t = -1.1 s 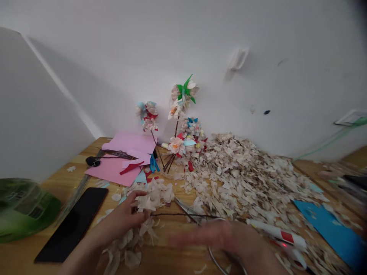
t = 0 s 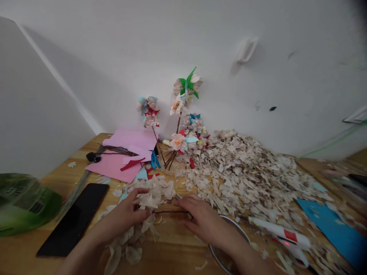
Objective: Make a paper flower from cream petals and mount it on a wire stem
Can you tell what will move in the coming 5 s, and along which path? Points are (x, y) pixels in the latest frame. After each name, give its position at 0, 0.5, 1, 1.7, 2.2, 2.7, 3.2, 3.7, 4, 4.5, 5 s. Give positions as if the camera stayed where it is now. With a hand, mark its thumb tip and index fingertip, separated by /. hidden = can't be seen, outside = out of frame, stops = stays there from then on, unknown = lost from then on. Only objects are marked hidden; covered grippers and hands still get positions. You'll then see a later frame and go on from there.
cream paper flower on wire stem: (150, 205) (150, 202) (160, 202) (163, 201) (165, 195) (165, 195) (162, 202) (161, 199) (162, 199) (165, 203) (163, 202)
left hand: (153, 208)/(150, 194) (153, 204)/(150, 191) (161, 204)/(156, 193) (161, 203)/(156, 195) (164, 195)/(162, 185) (165, 195)/(161, 182) (151, 206)/(155, 184) (147, 205)/(146, 187) (140, 205)/(136, 189) (121, 197)/(115, 186) (107, 155)/(106, 151)
right hand: (182, 222)/(172, 205) (185, 209)/(181, 213) (192, 202)/(188, 205) (190, 207)/(186, 206) (191, 201)/(187, 203) (191, 199)/(188, 200) (189, 203)/(186, 205) (188, 205)/(186, 205) (189, 204)/(187, 202) (190, 207)/(190, 204) (214, 235)/(210, 239)

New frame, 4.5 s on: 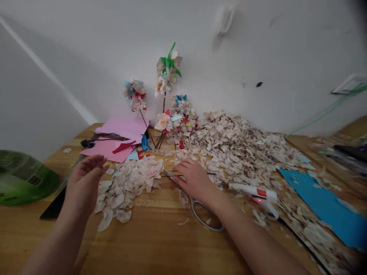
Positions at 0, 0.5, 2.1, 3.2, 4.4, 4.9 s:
pink paper strip: (130, 137) (130, 137) (123, 130) (82, 189) (170, 222) (166, 222)
red paper scrap: (122, 147) (122, 147) (117, 146) (126, 234) (139, 154) (139, 154)
left hand: (106, 167)/(100, 158) (96, 137)/(95, 134) (106, 119)/(105, 117) (79, 166)/(76, 166) (171, 199)/(171, 206) (163, 195)/(163, 202)
right hand: (173, 177)/(173, 174) (190, 193)/(189, 199) (184, 183)/(188, 189) (133, 225)/(133, 227) unknown

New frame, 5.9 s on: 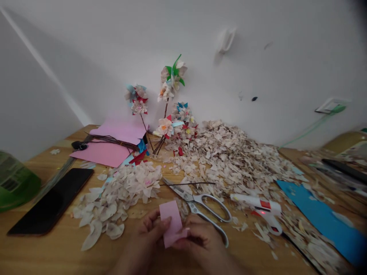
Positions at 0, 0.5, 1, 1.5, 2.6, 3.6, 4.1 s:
pink paper strip: (173, 224) (172, 223) (174, 227) (174, 225) (178, 227) (179, 220) (175, 221)
left hand: (173, 216)/(173, 209) (174, 222)/(178, 220) (174, 217)/(180, 222) (174, 215)/(170, 227) (181, 233)/(178, 220) (189, 237)/(181, 217) (191, 239)/(179, 214)
right hand: (175, 240)/(169, 242) (170, 227)/(180, 242) (176, 220)/(177, 221) (174, 216)/(176, 221) (180, 211)/(183, 221) (184, 206)/(184, 216) (182, 207)/(181, 216)

